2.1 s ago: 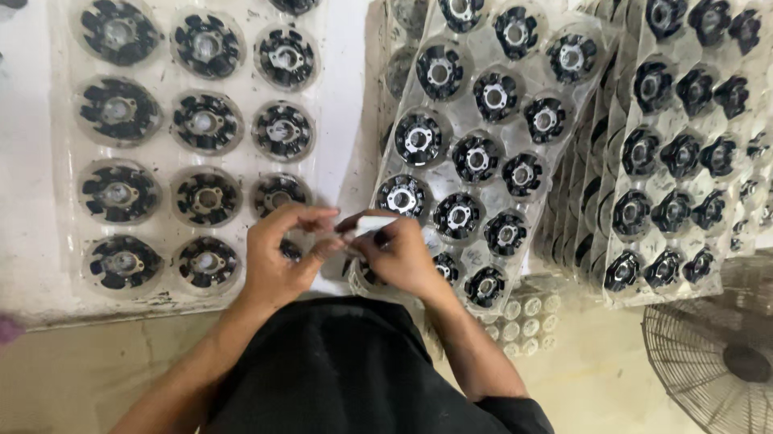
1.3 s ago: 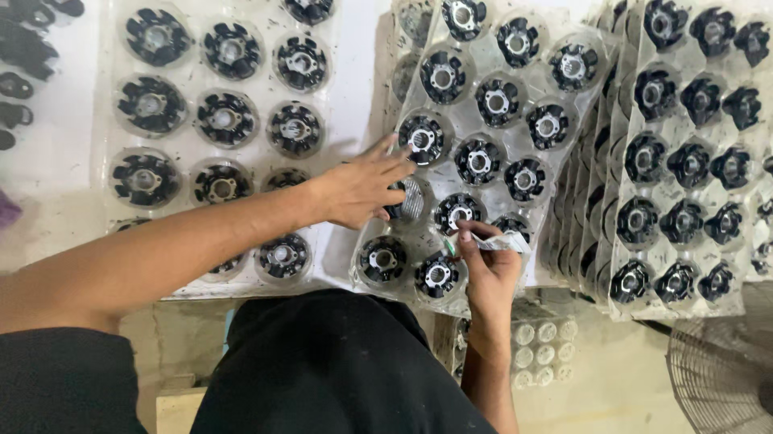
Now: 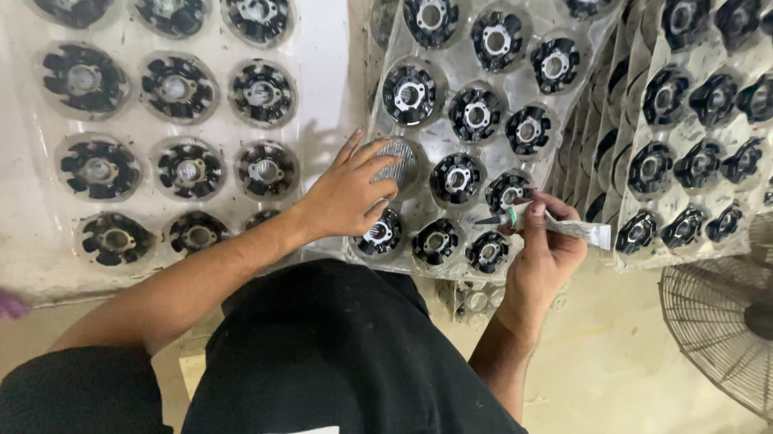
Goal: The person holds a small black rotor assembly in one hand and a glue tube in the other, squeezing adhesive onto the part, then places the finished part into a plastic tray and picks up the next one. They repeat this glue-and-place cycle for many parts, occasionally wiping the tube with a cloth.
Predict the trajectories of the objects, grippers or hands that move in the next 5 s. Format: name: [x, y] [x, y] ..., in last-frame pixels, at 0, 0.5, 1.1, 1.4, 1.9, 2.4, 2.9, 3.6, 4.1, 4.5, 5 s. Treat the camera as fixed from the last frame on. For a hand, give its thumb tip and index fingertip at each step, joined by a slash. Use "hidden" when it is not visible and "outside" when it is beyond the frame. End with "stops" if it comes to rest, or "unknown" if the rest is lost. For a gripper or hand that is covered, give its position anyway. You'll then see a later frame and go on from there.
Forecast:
blue and white glue tube: [558, 225] [542, 240] [493, 186] [452, 179] [560, 121] outside outside outside outside [340, 127] [318, 264]
round black stator with metal hub: [378, 231] [381, 240] outside outside outside outside outside outside hidden hidden hidden
clear plastic tray of stators: [476, 121] [476, 121] [476, 121] [476, 121] [476, 121] [493, 97] [495, 85] [281, 56] [180, 100] [177, 166] [187, 234]
left hand: [380, 206]/[384, 197] [351, 246]/[351, 239] [227, 52]/[215, 22] outside [300, 128]/[293, 96] [385, 212]/[375, 184] [414, 202]/[418, 166] [214, 223]/[221, 173] [102, 258]/[100, 224] [132, 270]/[91, 237] [180, 261]/[106, 232]
right hand: [535, 207]/[534, 198] [517, 222]/[515, 213] [474, 172]/[471, 165] [432, 166]/[431, 157] [523, 112]/[528, 115] outside outside outside unknown

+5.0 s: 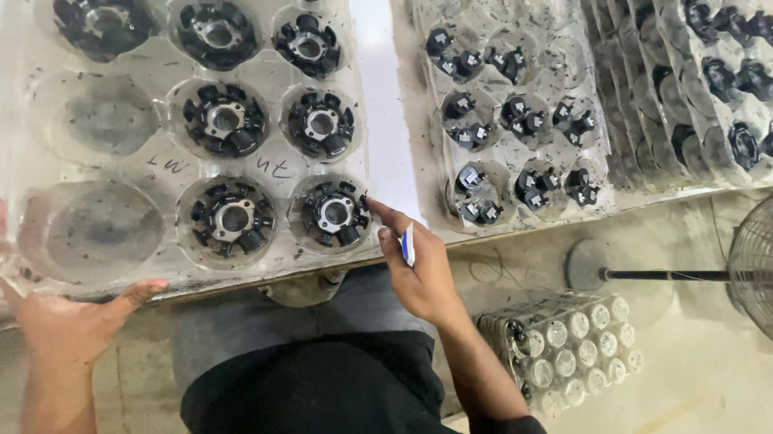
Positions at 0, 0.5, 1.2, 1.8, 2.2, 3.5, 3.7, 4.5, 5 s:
blue and white glue tube: [407, 245] [380, 238] [522, 236] [488, 245] [483, 232] [486, 215] [485, 217] [478, 221] [475, 229]
clear plastic tray of stators: [205, 127] [233, 80] [288, 119] [288, 103] stops
clear plastic tray of small black coils: hidden hidden hidden hidden hidden outside outside [246, 69] [246, 69]
left hand: [167, 281]/[40, 211] [92, 285]/[33, 278] [189, 272]/[133, 234] [288, 185]/[295, 145] [302, 157]/[311, 122] outside outside [280, 170]/[290, 153] [232, 133]/[275, 107]
right hand: [384, 229]/[372, 201] [360, 216]/[351, 201] [505, 198]/[479, 185] [464, 246]/[463, 222] [495, 229]/[485, 213] [497, 204]/[482, 197] [495, 206]/[479, 196] [514, 228]/[492, 222] [474, 232]/[467, 198]

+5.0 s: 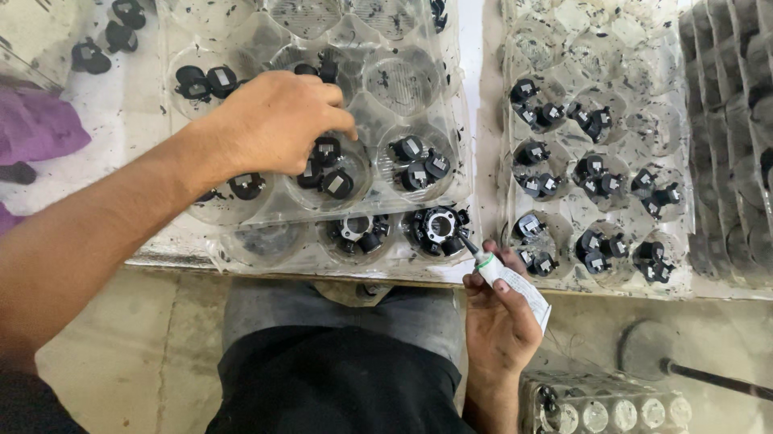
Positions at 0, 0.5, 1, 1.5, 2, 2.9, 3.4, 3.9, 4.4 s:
blue and white glue tube: [507, 282] [509, 296] [539, 354] [528, 388] [523, 394] [530, 402] [582, 353] [531, 381] [536, 387]
small black coil with metal tab: [325, 151] [320, 149] [403, 256] [444, 263] [456, 277] [456, 278] [461, 284] [457, 290] [457, 291]
left hand: [302, 148]/[344, 133] [298, 152]/[317, 136] [407, 286]/[409, 236] [441, 288]/[451, 238] [453, 299]/[466, 251] [461, 305]/[467, 254] [455, 299]/[469, 259] [450, 303]/[470, 273] [446, 298]/[471, 279]
right hand: [505, 285]/[506, 249] [508, 292]/[510, 271] [506, 324]/[537, 348] [491, 356]/[536, 393] [484, 351]/[527, 402] [504, 346]/[547, 409] [572, 322]/[602, 351] [513, 318]/[592, 366] [528, 324]/[586, 361]

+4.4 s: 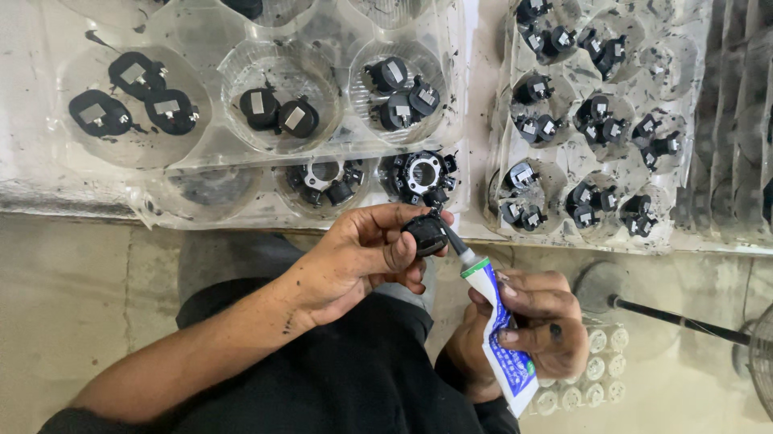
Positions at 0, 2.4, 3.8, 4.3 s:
blue and white glue tube: [498, 328] [521, 318] [511, 320] [500, 339]
small black coil with metal tab: [425, 234] [659, 51] stops
small black coil with metal tab: [389, 74] [389, 74] [425, 210] [435, 223]
left hand: [414, 240]/[442, 221] [512, 38]/[521, 9] [421, 229]/[428, 177] [431, 247]/[447, 194]
right hand: [496, 267]/[549, 304] [509, 289]/[528, 315] [501, 283]/[553, 318] [485, 304]/[530, 344]

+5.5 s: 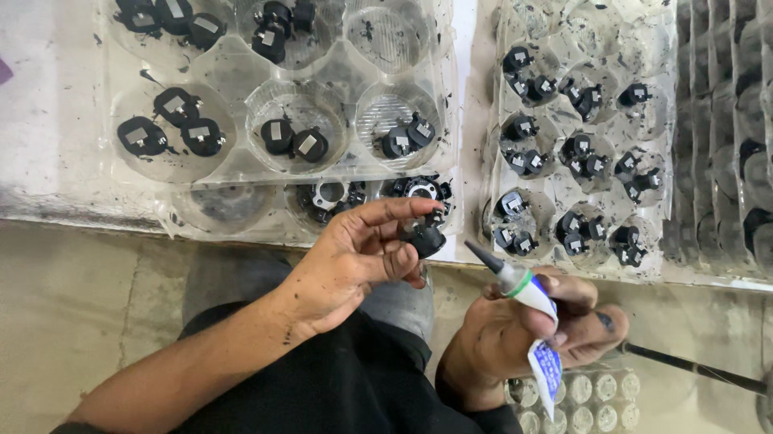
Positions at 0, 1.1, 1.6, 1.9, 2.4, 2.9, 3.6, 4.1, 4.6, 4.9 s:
blue and white glue tube: [537, 319] [488, 332] [493, 326] [542, 334] [558, 368] [536, 360] [542, 371] [536, 338] [530, 349] [521, 352]
small black coil with metal tab: [424, 239] [420, 242] [418, 241] [440, 219] [626, 130] [641, 140] [643, 131] stops
small black coil with metal tab: [397, 142] [397, 142] [397, 142] [397, 142] [397, 142] [397, 142] [397, 142] [397, 142] [392, 137] [434, 201]
left hand: [415, 256]/[432, 209] [409, 252]/[440, 231] [404, 243]/[437, 230] [430, 243]/[439, 203] [578, 142]/[604, 116] [635, 120]/[638, 121] unknown
right hand: [549, 306]/[574, 314] [491, 291]/[522, 336] [487, 292]/[537, 308] [561, 301]/[567, 335] [561, 334]/[566, 368] [551, 345]/[544, 369] [541, 339]/[550, 364] [536, 307]/[542, 340] [527, 316]/[546, 347] [512, 325]/[558, 347]

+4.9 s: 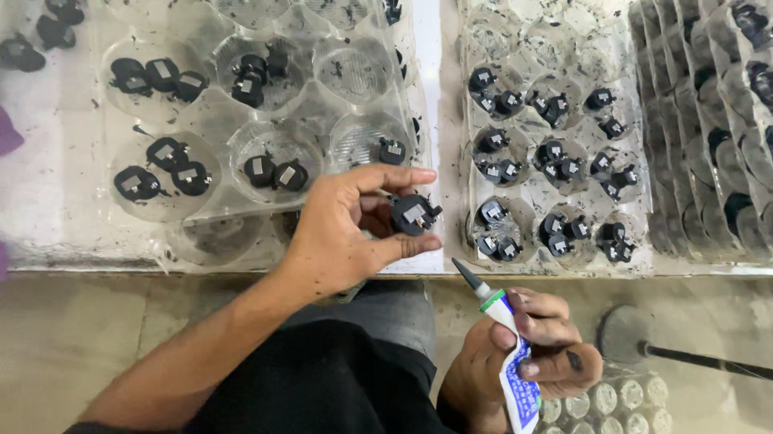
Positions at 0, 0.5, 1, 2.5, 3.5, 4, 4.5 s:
blue and white glue tube: [516, 353] [513, 375] [496, 374] [536, 324] [492, 345] [502, 346] [541, 364]
small black coil with metal tab: [412, 215] [423, 259] [431, 271] [431, 268] [429, 275] [428, 273] [435, 269]
left hand: [432, 246]/[431, 182] [424, 281]/[437, 232] [429, 291]/[445, 245] [433, 288]/[441, 241] [420, 283]/[449, 264] [416, 277]/[448, 262] [432, 285]/[445, 249]
right hand: [503, 327]/[552, 346] [500, 349]/[551, 384] [483, 341]/[533, 386] [544, 307]/[567, 319] [500, 320]/[538, 342] [494, 310]/[546, 345] [545, 331]/[574, 360]

